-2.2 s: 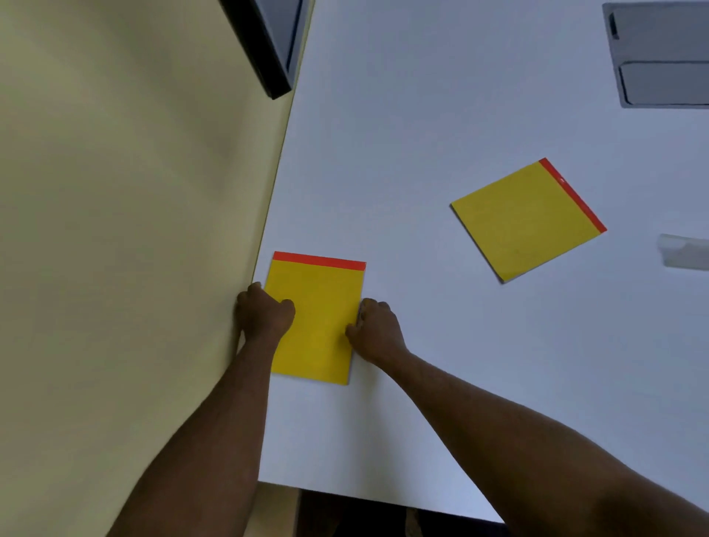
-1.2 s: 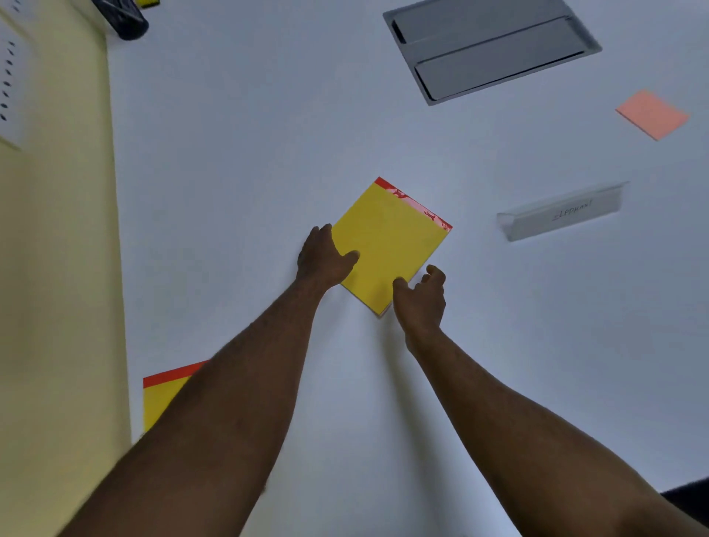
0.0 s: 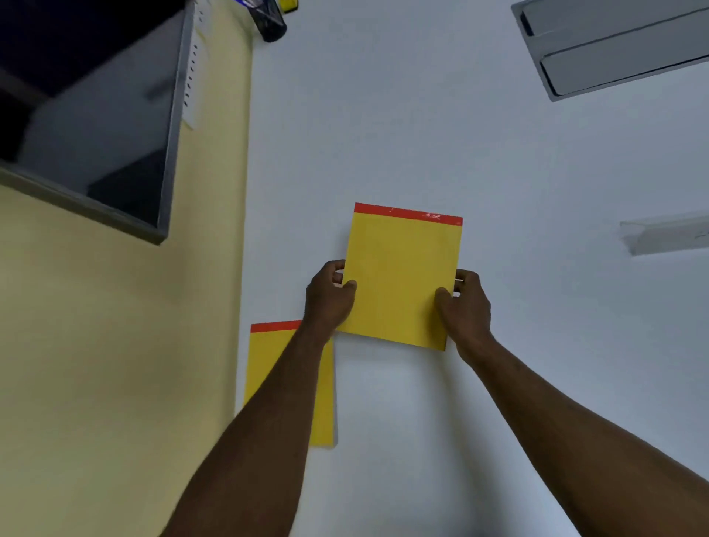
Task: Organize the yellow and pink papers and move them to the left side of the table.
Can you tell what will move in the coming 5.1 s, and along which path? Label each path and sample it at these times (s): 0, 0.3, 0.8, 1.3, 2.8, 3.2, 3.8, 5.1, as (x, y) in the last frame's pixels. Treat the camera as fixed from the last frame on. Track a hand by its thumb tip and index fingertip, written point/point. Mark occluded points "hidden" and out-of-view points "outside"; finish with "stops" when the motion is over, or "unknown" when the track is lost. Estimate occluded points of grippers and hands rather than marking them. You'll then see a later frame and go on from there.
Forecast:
yellow notepad with red strip: (400, 276) (306, 353) (286, 384) (288, 388) hidden hidden hidden (281, 391)
pink paper note: outside outside outside outside outside outside outside (381, 392)
left hand: (346, 286)/(343, 269) (261, 365)/(256, 346) (252, 398)/(240, 377) (264, 393)/(242, 370) (578, 250)/(574, 189) (595, 227)/(587, 180) (597, 226)/(588, 180) (325, 457)/(268, 429)
right hand: (437, 293)/(446, 276) (347, 354)/(349, 339) (316, 396)/(324, 393) (307, 405)/(324, 372) outside outside outside (398, 395)/(387, 388)

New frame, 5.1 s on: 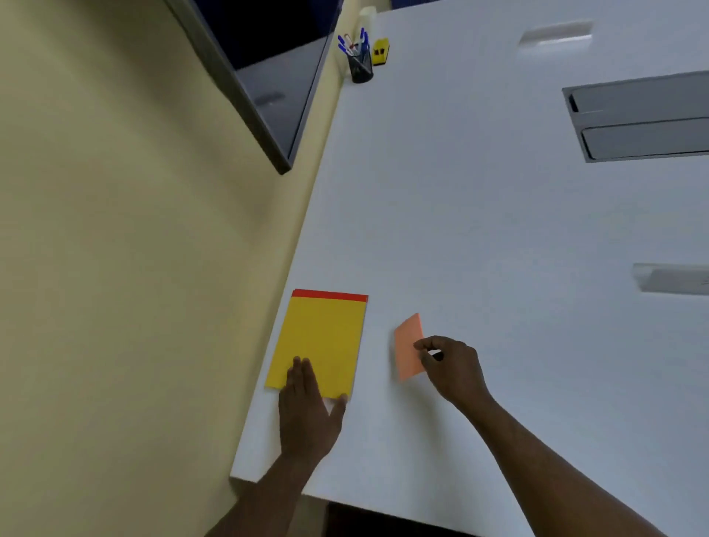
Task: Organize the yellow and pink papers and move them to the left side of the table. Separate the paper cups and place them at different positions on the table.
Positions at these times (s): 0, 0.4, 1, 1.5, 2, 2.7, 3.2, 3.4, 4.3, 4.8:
pink paper note: (409, 348) (342, 345) (336, 332) (340, 334) (340, 334) hidden hidden hidden hidden hidden
left hand: (346, 395)/(304, 360) (337, 457)/(271, 410) (337, 457)/(272, 407) (353, 450)/(315, 417) outside/(652, 341) unknown
right hand: (424, 352)/(415, 345) (358, 355)/(353, 344) (349, 362)/(352, 347) (401, 372)/(408, 342) outside unknown

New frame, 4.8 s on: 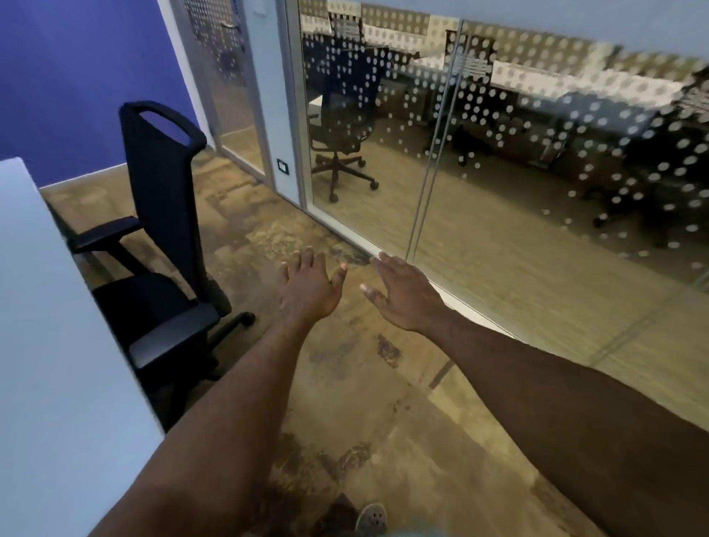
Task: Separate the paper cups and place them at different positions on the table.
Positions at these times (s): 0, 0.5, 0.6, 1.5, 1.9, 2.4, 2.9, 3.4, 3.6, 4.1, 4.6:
left hand: (342, 265)/(320, 253) (323, 186)/(301, 182) (313, 171)/(292, 168) (215, 110)/(200, 116) (176, 94)/(159, 99) (103, 85)/(87, 93) (7, 78)/outside outside outside outside outside
right hand: (365, 285)/(375, 255) (341, 175)/(345, 164) (330, 162)/(331, 153) (224, 97)/(222, 96) (186, 85)/(184, 86) (118, 81)/(110, 81) (24, 76)/(13, 75) outside outside outside outside

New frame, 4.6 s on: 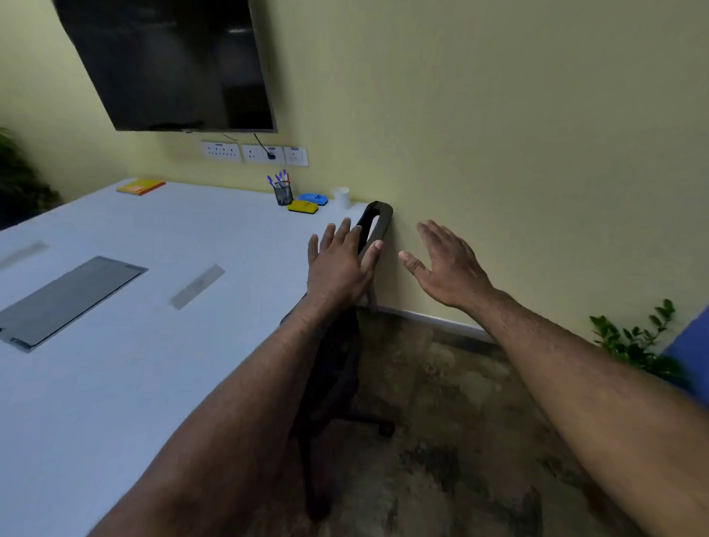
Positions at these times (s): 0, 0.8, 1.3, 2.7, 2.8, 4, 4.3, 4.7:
white paper cup: hidden hidden hidden hidden hidden hidden (267, 223) (235, 222)
white paper cup (bottom of stack): (342, 198) (342, 198) (342, 198) (331, 200) (327, 207) (286, 223) (271, 239) (248, 261)
left hand: (375, 242)/(356, 227) (363, 153)/(347, 151) (344, 168)/(328, 168) (347, 221)/(323, 218) (344, 216)/(318, 212) (296, 220)/(274, 219) (280, 233)/(257, 233) (254, 250)/(234, 260)
right hand: (406, 252)/(423, 221) (395, 160)/(397, 149) (360, 169)/(359, 164) (336, 197)/(334, 200) (332, 201)/(331, 204) (284, 211)/(291, 216) (264, 215)/(268, 220) (241, 221)/(247, 225)

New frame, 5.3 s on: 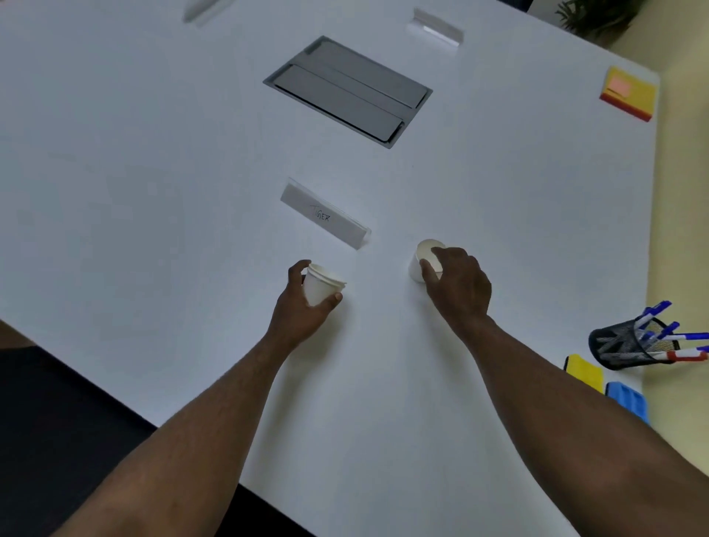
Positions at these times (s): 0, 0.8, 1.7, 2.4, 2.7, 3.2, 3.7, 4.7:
white paper cup (bottom of stack): (321, 286) (217, 281) hidden hidden hidden outside outside outside
left hand: (341, 295)/(312, 263) (252, 326)/(155, 199) unknown
right hand: (425, 265)/(434, 255) (245, 289)/(228, 280) unknown

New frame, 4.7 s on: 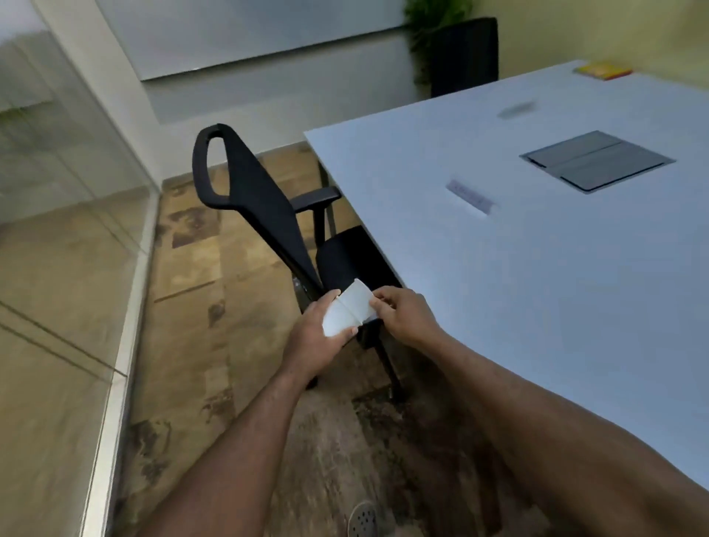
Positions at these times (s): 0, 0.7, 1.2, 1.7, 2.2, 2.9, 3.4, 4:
white paper cup: (358, 300) (482, 204) (525, 189) (527, 172) (518, 172) hidden hidden hidden
white paper cup (bottom of stack): (339, 319) (411, 235) (443, 217) (446, 220) (417, 182) (153, 82) (42, 156) (84, 145)
left hand: (356, 329)/(336, 290) (424, 246)/(415, 234) (455, 219)/(441, 214) (457, 222)/(444, 218) (431, 184)/(422, 178) (169, 100)/(145, 78) (62, 164)/(44, 153) (95, 153)/(84, 146)
right hand: (373, 298)/(366, 301) (503, 226)/(499, 233) (536, 214)/(532, 219) (509, 210)/(518, 202) (423, 179)/(421, 188) (149, 72)/(158, 86) (46, 144)/(55, 152) (90, 138)/(94, 142)

